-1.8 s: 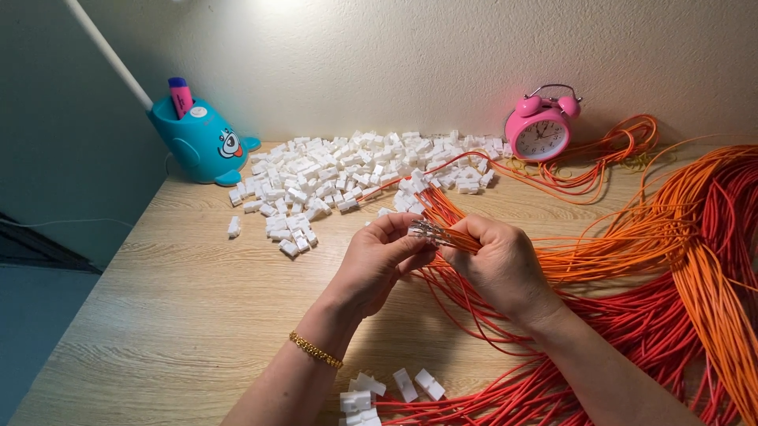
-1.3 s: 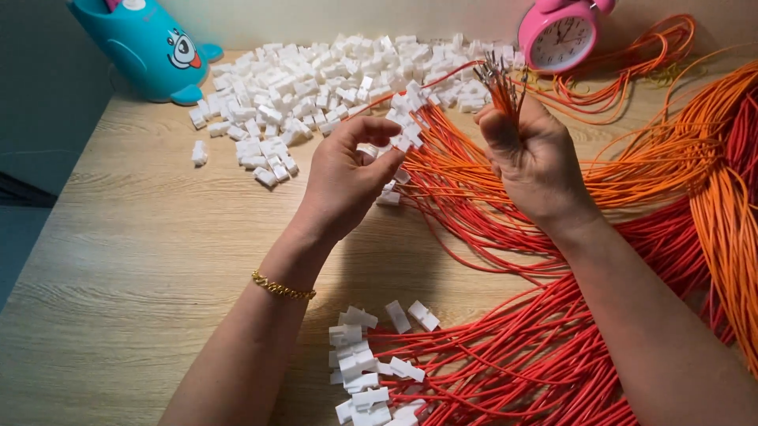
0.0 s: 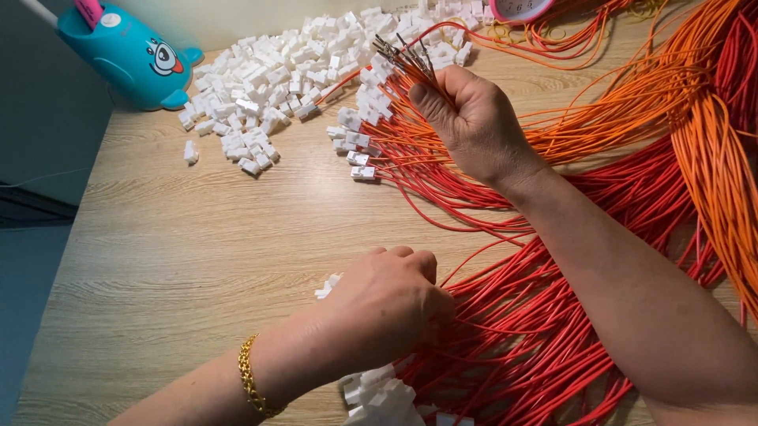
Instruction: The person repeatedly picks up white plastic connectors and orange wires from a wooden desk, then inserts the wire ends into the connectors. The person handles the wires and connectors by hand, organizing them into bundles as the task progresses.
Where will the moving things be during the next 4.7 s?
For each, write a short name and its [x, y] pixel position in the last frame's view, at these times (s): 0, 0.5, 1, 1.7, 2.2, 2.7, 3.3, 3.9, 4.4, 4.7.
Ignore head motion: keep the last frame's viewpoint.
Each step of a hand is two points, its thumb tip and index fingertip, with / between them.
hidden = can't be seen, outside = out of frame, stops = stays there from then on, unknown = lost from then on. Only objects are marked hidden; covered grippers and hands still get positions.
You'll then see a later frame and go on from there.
bunch of orange wires with metal terminals: [426, 78] [422, 77] [423, 73] [423, 76] [421, 79] [419, 76] [419, 77] [432, 76] [397, 102] [402, 98]
red wire with white connector: hidden hidden hidden hidden hidden hidden hidden [334, 209] [367, 108] [367, 106]
red wire with white connector: hidden hidden [417, 319] [334, 255] stops
left hand: [434, 326]/[436, 322] [428, 301]/[447, 304] [441, 281]/[425, 287] [455, 390]/[441, 393] [464, 273]/[442, 264] [465, 328]/[435, 330] [446, 318]/[443, 312] [340, 206]/[348, 199] [372, 109]/[377, 95] [376, 104]/[380, 100]
right hand: [414, 91]/[432, 114] [413, 91]/[435, 118] [414, 89]/[425, 112] [415, 92]/[426, 114] [414, 89]/[422, 115] [411, 88]/[421, 116] [412, 95]/[422, 116] [419, 86]/[425, 108] [378, 106]/[399, 141] [391, 107]/[408, 138]

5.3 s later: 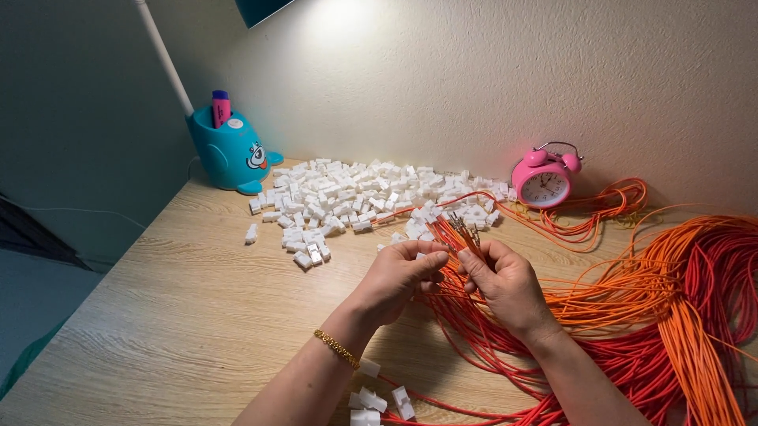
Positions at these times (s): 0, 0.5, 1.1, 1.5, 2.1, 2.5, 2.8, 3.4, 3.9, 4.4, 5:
bunch of orange wires with metal terminals: [470, 243] [499, 233] [492, 238] [485, 237] [492, 238] [501, 240] [499, 243] [492, 247] [487, 249] [483, 243] [475, 250]
red wire with white connector: [434, 253] [440, 261] [430, 248] [426, 245] [426, 239] [426, 246] [426, 245] [437, 251] [439, 252] [439, 250] [451, 253]
left hand: [448, 255]/[446, 252] [456, 260]/[452, 261] [428, 246]/[437, 234] [425, 244]/[431, 230] [422, 240]/[422, 219] [428, 249]/[422, 218] [426, 249]/[420, 218] [438, 254]/[431, 224] [436, 252]/[433, 224] [434, 249]/[431, 222] [463, 248]/[459, 238]
right hand: [460, 251]/[459, 263] [485, 234]/[474, 259] [466, 255]/[471, 249] [469, 248]/[468, 254] [473, 253]/[477, 265] [473, 257]/[479, 260] [474, 262]/[479, 264] [470, 262]/[473, 263] [465, 260]/[468, 263] [467, 248]/[466, 255] [459, 258]/[466, 283]

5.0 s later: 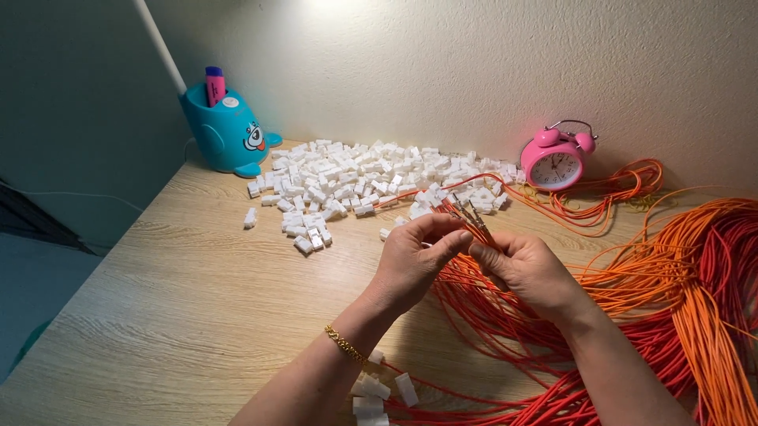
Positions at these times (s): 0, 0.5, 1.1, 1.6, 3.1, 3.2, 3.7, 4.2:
bunch of orange wires with metal terminals: [482, 234] [488, 230] [498, 221] [495, 224] [501, 233] stops
red wire with white connector: [377, 356] [377, 356] [377, 349] [378, 343] [436, 235] [439, 237] [442, 239] [447, 241]
left hand: [470, 232]/[466, 223] [461, 235]/[457, 240] [398, 361]/[406, 330] [370, 349]/[379, 332] [430, 232]/[432, 220] [433, 234]/[434, 221] [436, 236]/[436, 223] [441, 241]/[442, 229]
right hand: [465, 243]/[473, 269] [470, 238]/[471, 250] [483, 230]/[484, 241] [482, 233]/[482, 245] [482, 251]/[486, 261] [482, 251]/[486, 261] [480, 251]/[483, 262] [475, 252]/[475, 260]

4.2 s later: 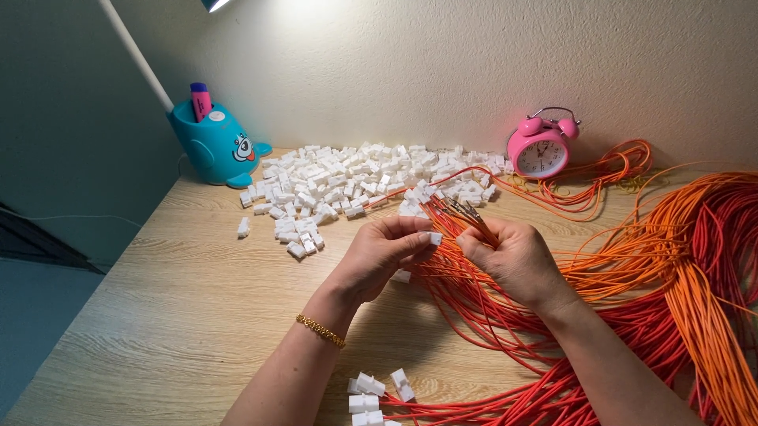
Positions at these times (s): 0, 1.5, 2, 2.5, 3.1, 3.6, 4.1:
left hand: [429, 238]/[430, 226] [450, 228]/[448, 233] [448, 229]/[445, 235] [397, 364]/[411, 340] [393, 424]/[395, 385] [388, 425]/[402, 395] [394, 423]/[392, 400]
right hand: [462, 246]/[463, 255] [464, 228]/[458, 243] [458, 228]/[462, 239] [461, 235]/[465, 244] stops

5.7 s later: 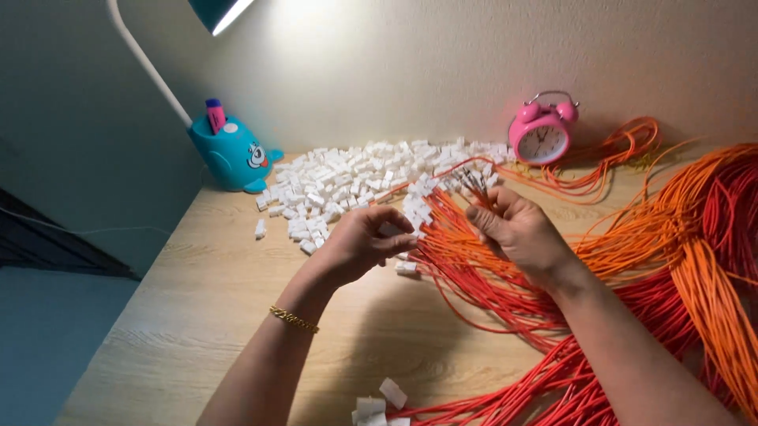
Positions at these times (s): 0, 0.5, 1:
bunch of orange wires with metal terminals: [486, 201] [470, 203] [472, 207]
red wire with white connector: [409, 240] [419, 214] [421, 216]
left hand: [413, 244]/[411, 233] [409, 210]/[421, 200] [414, 206]/[420, 197]
right hand: [464, 207]/[468, 211] [459, 206]/[462, 227] [456, 222]/[459, 226]

